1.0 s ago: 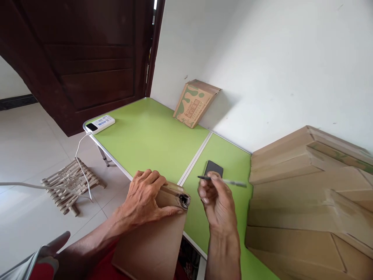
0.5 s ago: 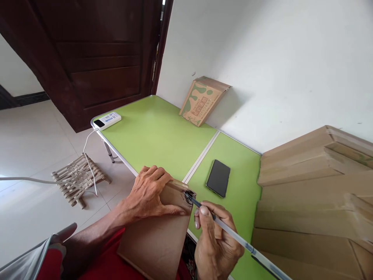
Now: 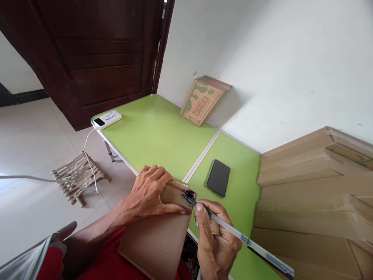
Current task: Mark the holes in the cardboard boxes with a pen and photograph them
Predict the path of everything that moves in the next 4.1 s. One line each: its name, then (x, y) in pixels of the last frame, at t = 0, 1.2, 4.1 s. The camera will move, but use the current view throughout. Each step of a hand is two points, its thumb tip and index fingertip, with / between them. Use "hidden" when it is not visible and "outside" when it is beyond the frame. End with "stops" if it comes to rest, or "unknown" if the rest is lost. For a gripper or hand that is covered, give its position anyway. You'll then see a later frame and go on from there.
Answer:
pen: (233, 232) (204, 190) (203, 197)
black smartphone: (218, 178) (218, 178) (226, 193)
plain flat cardboard box with corner hole: (157, 231) (156, 218) (167, 217)
left hand: (189, 211)/(172, 186) (153, 180)/(154, 164) (166, 178)/(161, 160)
right hand: (199, 203)/(196, 206) (204, 200)/(202, 205) (225, 191)/(226, 193)

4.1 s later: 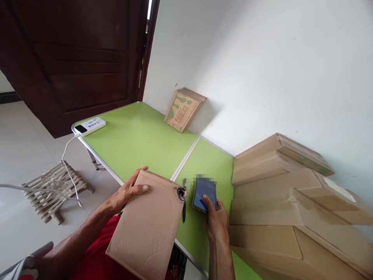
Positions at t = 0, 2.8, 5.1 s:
black smartphone: (205, 195) (201, 189) (201, 189)
plain flat cardboard box with corner hole: (149, 224) (178, 116) (175, 117)
cardboard box with printed text and round logo: (291, 254) hidden (208, 249)
left hand: (147, 184)/(144, 167) (171, 113)/(164, 114) (187, 200)/(199, 191)

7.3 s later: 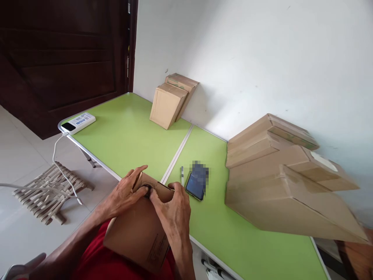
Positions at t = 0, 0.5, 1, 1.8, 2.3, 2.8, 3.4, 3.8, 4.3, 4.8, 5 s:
pen: (182, 177) (182, 177) (182, 177) (180, 179) (201, 171) (198, 194) (192, 196) (178, 185) (186, 200) (174, 196) (173, 195)
cardboard box with printed text and round logo: (142, 223) (144, 230) (144, 229) (152, 225) (156, 226) (162, 207) stops
left hand: (145, 186)/(147, 166) (149, 189)/(148, 180) (149, 189)/(148, 181) (150, 193)/(148, 177) (151, 211)/(146, 176) (158, 181)/(157, 162) (156, 183)/(158, 166) stops
right hand: (155, 189)/(166, 188) (156, 194)/(166, 191) (156, 194)/(166, 190) (182, 173)/(186, 185) (201, 166)/(201, 173) (190, 181)/(193, 173) (181, 182)/(175, 179) (183, 180)/(185, 174) (191, 189)/(190, 190) (174, 186)/(174, 181) (173, 186)/(172, 181)

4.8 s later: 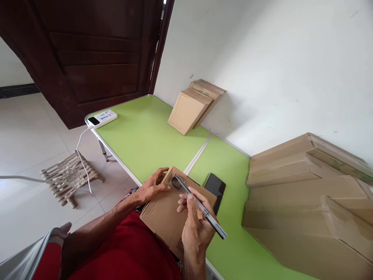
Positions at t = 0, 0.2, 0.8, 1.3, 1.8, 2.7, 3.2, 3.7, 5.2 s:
pen: (199, 205) (198, 204) (209, 215) (207, 195) (238, 224) (228, 227) (219, 229) stops
black smartphone: (213, 191) (213, 191) (213, 191) (213, 191) (213, 191) (216, 191) (226, 198) (176, 196) (183, 198)
cardboard box with printed text and round logo: (172, 212) (172, 212) (173, 212) (171, 212) (175, 214) (172, 212) (172, 211) (168, 210) (162, 208)
right hand: (190, 194)/(189, 189) (189, 193)/(187, 188) (200, 200)/(195, 203) (197, 183)/(193, 184) (228, 220)/(231, 241) (205, 191)/(217, 198) (221, 198)/(223, 195) (176, 203)/(179, 185) (184, 208)/(185, 188)

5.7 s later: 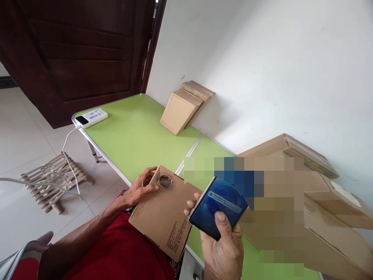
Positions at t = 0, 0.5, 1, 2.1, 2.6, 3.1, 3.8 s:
black smartphone: (220, 204) (210, 186) (204, 184) stops
cardboard box with printed text and round logo: (163, 212) (167, 214) (167, 214) (166, 145) (173, 121) (174, 118) (174, 118)
taped cardboard box with torn corner: (309, 237) (309, 237) (309, 237) (309, 237) (309, 237) (309, 237) outside
left hand: (158, 186)/(161, 169) (159, 186)/(161, 170) (160, 182)/(162, 171) (139, 126)/(151, 129) (168, 130)/(153, 122) (167, 127)/(152, 119) (309, 241)/(272, 199)
right hand: (218, 206)/(211, 196) (207, 181)/(208, 184) (201, 183)/(204, 191) (167, 154)/(175, 147) (172, 134)/(177, 131) (181, 139)/(192, 135) outside

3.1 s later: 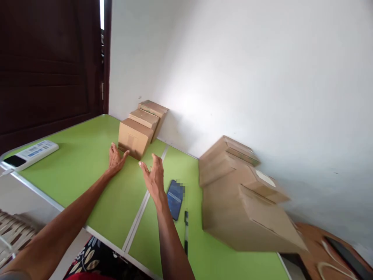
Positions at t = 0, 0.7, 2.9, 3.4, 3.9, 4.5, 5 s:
taped cardboard box with torn corner: (254, 219) (298, 261) (166, 233) (155, 233) (139, 242) (145, 248) (141, 250)
left hand: (131, 149)/(115, 143) (255, 238)/(226, 201) (126, 187)/(145, 218) (126, 242)/(134, 215) (130, 257)/(121, 212) (160, 203)/(158, 191) (160, 197)/(159, 192)
right hand: (144, 161)/(154, 154) outside unknown

